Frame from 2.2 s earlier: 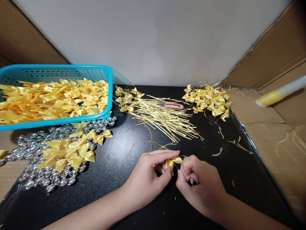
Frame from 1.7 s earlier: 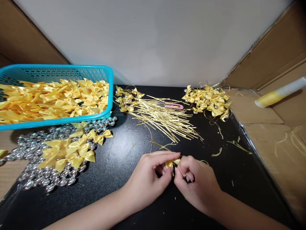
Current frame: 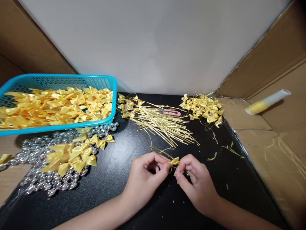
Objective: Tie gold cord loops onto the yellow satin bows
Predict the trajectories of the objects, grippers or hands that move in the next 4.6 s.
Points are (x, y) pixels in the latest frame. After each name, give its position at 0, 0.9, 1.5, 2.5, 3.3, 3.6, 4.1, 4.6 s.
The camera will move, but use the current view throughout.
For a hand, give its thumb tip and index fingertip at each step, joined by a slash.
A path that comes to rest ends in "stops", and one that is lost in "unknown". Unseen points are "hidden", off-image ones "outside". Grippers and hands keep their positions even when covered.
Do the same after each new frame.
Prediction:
yellow satin bow with silver bead: (174, 162) (175, 165) (174, 168) (174, 166) (175, 167) (176, 171) stops
left hand: (170, 164)/(170, 168) (171, 167)/(171, 171) (169, 165)/(169, 169) (168, 168)/(170, 172) (168, 176)/(173, 177) (169, 181)/(175, 183) (168, 172)/(170, 179) (169, 175)/(172, 181)
right hand: (178, 172)/(181, 176) (181, 173)/(181, 178) (182, 176)/(183, 179) (180, 176)/(184, 178) (181, 177)/(184, 180) (183, 180)/(187, 190) stops

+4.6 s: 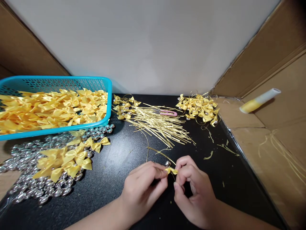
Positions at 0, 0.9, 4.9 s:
yellow satin bow with silver bead: (171, 171) (172, 171) (171, 184)
left hand: (166, 176)/(169, 182) (168, 183)/(172, 188) (176, 198)/(175, 181)
right hand: (179, 182)/(184, 190) (176, 176)/(181, 183) unknown

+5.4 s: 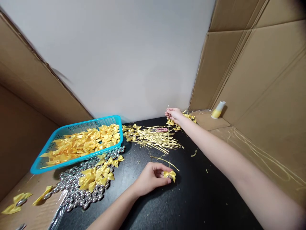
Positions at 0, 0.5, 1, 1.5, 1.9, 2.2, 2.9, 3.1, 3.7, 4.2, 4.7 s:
pink thread snips: (161, 130) (161, 130) (161, 130) (161, 130) (161, 130) (161, 130) (161, 130) (161, 130) (161, 130) (161, 129) (170, 131)
thin gold cord: (169, 146) (169, 148) (168, 159) (167, 157) (167, 157) (167, 156) (168, 156) (167, 154) (168, 162) (167, 155) (167, 156)
left hand: (174, 184)/(173, 175) (175, 186)/(175, 178) (175, 184)/(167, 167) (173, 180)/(165, 162) (172, 179)/(165, 165) (173, 180)/(165, 166) (169, 177)/(163, 175) (168, 175)/(163, 175) (169, 176)/(174, 175) stops

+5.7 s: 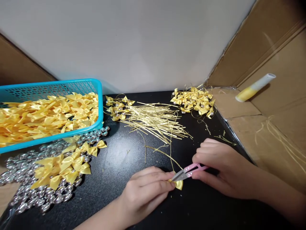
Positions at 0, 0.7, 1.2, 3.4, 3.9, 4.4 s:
yellow satin bow with silver bead: (177, 183) (173, 179) (164, 166) (168, 187) (163, 182) (164, 176)
pink thread snips: (189, 171) (199, 131) (197, 137) (209, 148) stops
thin gold cord: (171, 153) (170, 152) (170, 146) (179, 145) (174, 141) (186, 145)
left hand: (167, 190)/(178, 188) (169, 184)/(173, 182) (169, 174)/(166, 165) (173, 200)/(170, 181) (169, 189)/(172, 176) (166, 181)/(161, 179)
right hand: (191, 172)/(203, 176) (202, 134)/(200, 131) (199, 138)/(197, 134) unknown

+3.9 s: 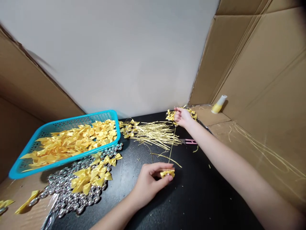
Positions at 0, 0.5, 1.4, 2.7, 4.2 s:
yellow satin bow with silver bead: (168, 173) (168, 171) (167, 171) (164, 181) (178, 190)
thin gold cord: (172, 146) (179, 144) (191, 141) (165, 162) (182, 157)
gold twist tie: (167, 158) (167, 158) (167, 158) (167, 158) (203, 159)
left hand: (172, 177)/(173, 169) (170, 175)/(167, 174) (164, 174)/(171, 170) (186, 198)/(173, 179) (182, 203)/(186, 172)
right hand: (175, 103)/(172, 105) (194, 93)/(193, 95) (217, 98)/(217, 92) (154, 116)/(155, 114) (213, 177)/(205, 163)

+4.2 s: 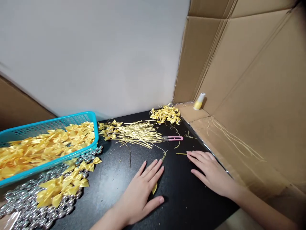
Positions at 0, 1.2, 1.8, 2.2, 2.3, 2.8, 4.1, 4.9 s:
yellow satin bow with silver bead: (155, 188) (136, 191) stops
pink thread snips: (173, 138) (173, 138) (174, 133) (168, 122) (150, 130) (148, 133) (149, 132) (150, 136)
thin gold cord: (163, 155) (152, 162) stops
gold twist tie: (184, 154) hidden hidden hidden hidden hidden hidden (123, 151)
left hand: (162, 199)/(167, 168) (143, 124)/(143, 134) (143, 128)/(147, 134) (142, 129)/(147, 135) (142, 129)/(148, 135) (145, 131)/(149, 140) (146, 132)/(149, 140) (109, 119)/(107, 122)
right hand: (193, 170)/(185, 158) (164, 125)/(164, 125) (173, 131)/(174, 134) (170, 116)/(160, 121) (158, 125)/(151, 132) (151, 134)/(150, 146) (150, 132)/(158, 145) (151, 134)/(155, 145)

